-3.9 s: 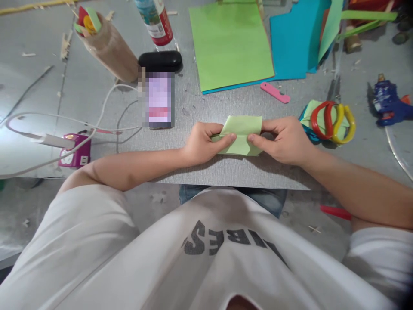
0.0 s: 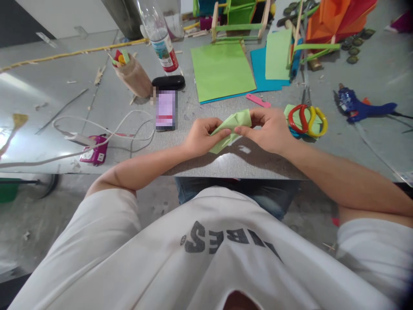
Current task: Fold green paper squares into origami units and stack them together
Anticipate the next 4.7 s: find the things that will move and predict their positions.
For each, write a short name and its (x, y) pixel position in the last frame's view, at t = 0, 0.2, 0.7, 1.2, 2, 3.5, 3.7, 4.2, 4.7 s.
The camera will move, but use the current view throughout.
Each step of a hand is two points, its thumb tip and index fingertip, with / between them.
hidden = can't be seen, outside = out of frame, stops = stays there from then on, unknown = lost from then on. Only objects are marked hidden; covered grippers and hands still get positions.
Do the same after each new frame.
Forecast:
light green folded paper: (231, 130) (231, 131) (232, 138) (231, 137) (232, 124) (227, 138) (226, 139) (237, 128) (240, 125)
left hand: (234, 130)/(221, 136) (235, 132)/(221, 138) (237, 139)/(223, 145) (235, 137)/(221, 143) (234, 126)/(224, 135) (230, 123)/(223, 133) (231, 126)/(226, 129) (229, 139)/(224, 127) (228, 129)/(226, 130)
right hand: (228, 131)/(235, 125) (232, 121)/(240, 129) (230, 129)/(239, 133) (251, 105)/(250, 116) (225, 127)/(235, 129) (239, 121)/(240, 140) (225, 131)/(235, 136) (240, 121)/(247, 124) (229, 130)/(234, 129)

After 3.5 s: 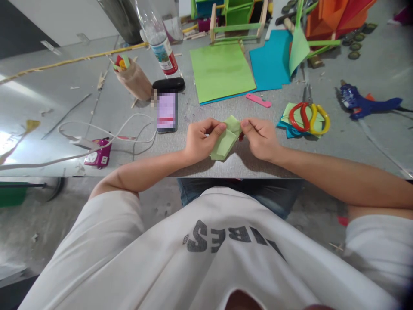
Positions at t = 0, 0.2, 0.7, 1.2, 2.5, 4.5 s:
light green folded paper: (227, 139) (227, 140) (237, 129) (241, 125) (243, 124) (235, 123)
left hand: (229, 123)/(223, 134) (231, 127)/(226, 129) (229, 140)/(224, 128) (229, 130)/(226, 131) (230, 132)/(220, 133) (230, 142)/(229, 133)
right hand: (239, 122)/(240, 140) (225, 132)/(236, 136) (240, 122)/(247, 124) (229, 131)/(234, 129) (248, 114)/(250, 117) (255, 115)/(241, 125)

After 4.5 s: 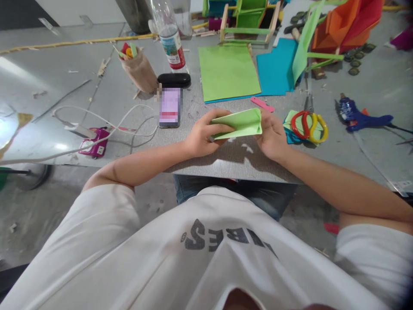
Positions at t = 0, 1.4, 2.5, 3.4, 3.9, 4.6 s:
light green folded paper: (239, 124) (233, 137) (233, 138) (233, 142) (226, 139) (226, 141)
left hand: (232, 142)/(231, 133) (226, 143)/(233, 142) (225, 138)/(234, 140) (230, 141)/(234, 143) (225, 130)/(230, 133) (232, 148)/(239, 134)
right hand: (261, 118)/(244, 127) (243, 130)/(237, 134) (233, 133)/(238, 132) (233, 136)/(242, 134) (232, 140)/(237, 137) (237, 134)/(238, 135)

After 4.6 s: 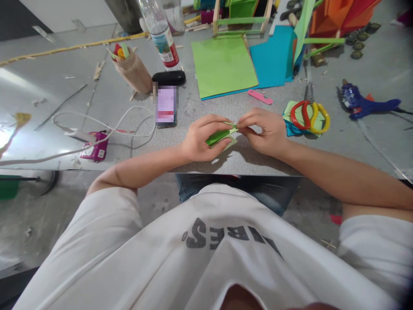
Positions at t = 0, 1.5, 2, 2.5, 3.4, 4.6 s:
light green folded paper: (223, 137) (230, 136) (231, 122) (232, 119) (230, 122) (234, 136)
left hand: (230, 144)/(236, 129) (231, 143)/(235, 133) (225, 126)/(222, 109) (223, 126)/(217, 105) (216, 132)/(218, 113) (220, 139)/(221, 127)
right hand: (235, 129)/(235, 130) (233, 137)/(230, 133) (249, 113)/(248, 114) (249, 114)/(251, 113) (234, 133)/(224, 127) (234, 142)/(229, 137)

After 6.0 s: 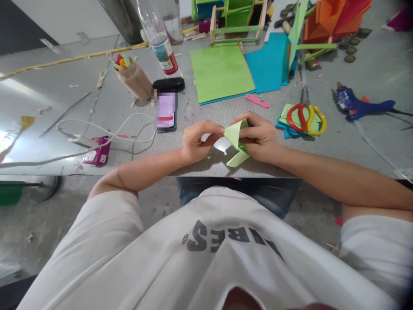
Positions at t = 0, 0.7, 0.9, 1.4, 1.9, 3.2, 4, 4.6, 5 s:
light green folded paper: (237, 143) (237, 145) (236, 149) (237, 148) (235, 146) (237, 141) (231, 122) stops
left hand: (222, 135)/(225, 133) (226, 144)/(228, 139) (225, 142)/(225, 140) (230, 139)/(229, 130) (229, 129)/(226, 129) (230, 134)/(228, 136) (219, 120)/(215, 117) (228, 122)/(217, 126) (227, 134)/(222, 123)
right hand: (234, 139)/(229, 142) (232, 139)/(235, 134) (232, 140)/(228, 134) (232, 143)/(228, 140) (232, 143)/(228, 136) (228, 139)/(234, 138) (235, 122)/(240, 108) (236, 118)/(243, 125) (242, 114)/(246, 125)

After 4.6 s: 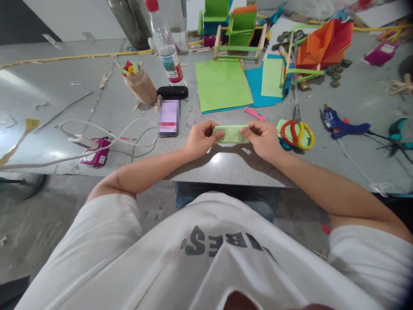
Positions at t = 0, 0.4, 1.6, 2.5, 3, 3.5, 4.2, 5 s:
light green folded paper: (231, 134) (233, 134) (223, 135) (271, 120) (238, 114) (247, 121) (248, 120) (244, 127)
bunch of green origami units: (290, 132) (290, 132) (290, 132) (284, 127) (262, 108) (263, 113) (258, 118) (253, 122)
red and yellow handled scissors: (297, 127) (297, 127) (297, 129) (305, 134) stops
left hand: (229, 133)/(217, 135) (226, 143)/(222, 132) (226, 133)/(219, 135) (275, 116)/(266, 112) (243, 108)/(234, 114) (248, 112)/(243, 115) (248, 121)/(244, 115) (247, 111)/(238, 122)
right hand: (236, 130)/(241, 136) (241, 127)/(244, 136) (287, 130)/(298, 130) (290, 133)/(295, 128) (277, 112)/(285, 110) (257, 104)/(259, 108) (255, 125)/(240, 109) (238, 132)/(246, 130)

